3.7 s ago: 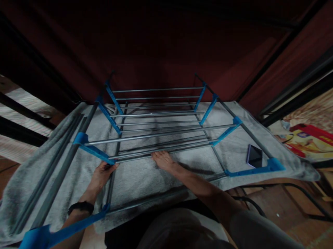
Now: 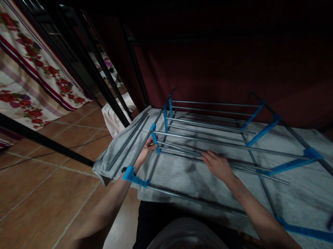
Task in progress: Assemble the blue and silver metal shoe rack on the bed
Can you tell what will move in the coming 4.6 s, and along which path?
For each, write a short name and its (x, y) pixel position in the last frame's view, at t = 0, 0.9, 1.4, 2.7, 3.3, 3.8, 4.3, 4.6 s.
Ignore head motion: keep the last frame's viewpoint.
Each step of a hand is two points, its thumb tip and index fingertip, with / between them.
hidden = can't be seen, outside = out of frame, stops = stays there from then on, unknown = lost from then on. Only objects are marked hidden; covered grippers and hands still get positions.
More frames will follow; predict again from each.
blue and silver shoe rack: (209, 143) (209, 143) (209, 143) (202, 140) stops
thin silver metal rod: (214, 158) (214, 157) (214, 157) (208, 148) (209, 149) (207, 148) stops
left hand: (158, 146)/(159, 139) (159, 144)/(160, 140) (159, 144)/(160, 141) (159, 142)/(158, 139) (161, 139)/(161, 139) unknown
right hand: (203, 158)/(201, 154) (203, 157)/(201, 153) (204, 157)/(201, 153) (202, 152)/(201, 151) stops

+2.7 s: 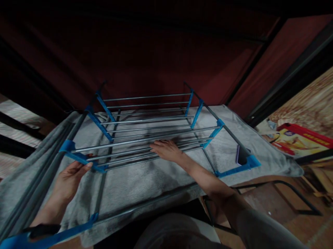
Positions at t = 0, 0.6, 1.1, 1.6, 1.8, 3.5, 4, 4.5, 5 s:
thin silver metal rod: (159, 145) (159, 146) (157, 146) (157, 145) (156, 144) (151, 144) (151, 145) (157, 145) (157, 144)

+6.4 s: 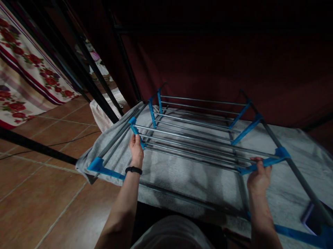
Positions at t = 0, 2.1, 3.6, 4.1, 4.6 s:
thin silver metal rod: (191, 147) (187, 147) (188, 158) (186, 150) (189, 148)
right hand: (259, 162)/(259, 160) (261, 161)/(259, 160) (277, 168)/(261, 160) unknown

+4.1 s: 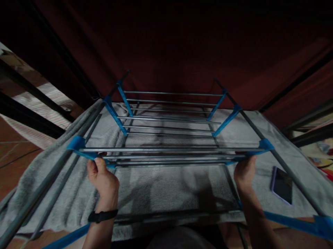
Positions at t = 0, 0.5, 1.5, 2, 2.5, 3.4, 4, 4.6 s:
left hand: (101, 158)/(103, 157) (102, 162)/(95, 153) (104, 159)/(101, 153) (105, 157)/(103, 156) unknown

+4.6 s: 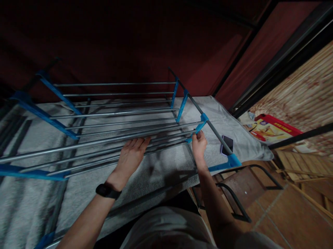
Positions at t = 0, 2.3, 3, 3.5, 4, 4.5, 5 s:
thin silver metal rod: (125, 113) (111, 115) (112, 113) (126, 115) (120, 114) (113, 114) (112, 114)
left hand: (142, 148)/(151, 139) (171, 116)/(173, 113) (178, 107)/(180, 107) (183, 109)/(181, 110) unknown
right hand: (195, 135)/(194, 132) (180, 108)/(180, 106) (179, 107)/(181, 110) (179, 111)/(178, 110) (179, 108)/(181, 112) (178, 108)/(182, 111) (177, 106)/(181, 110)

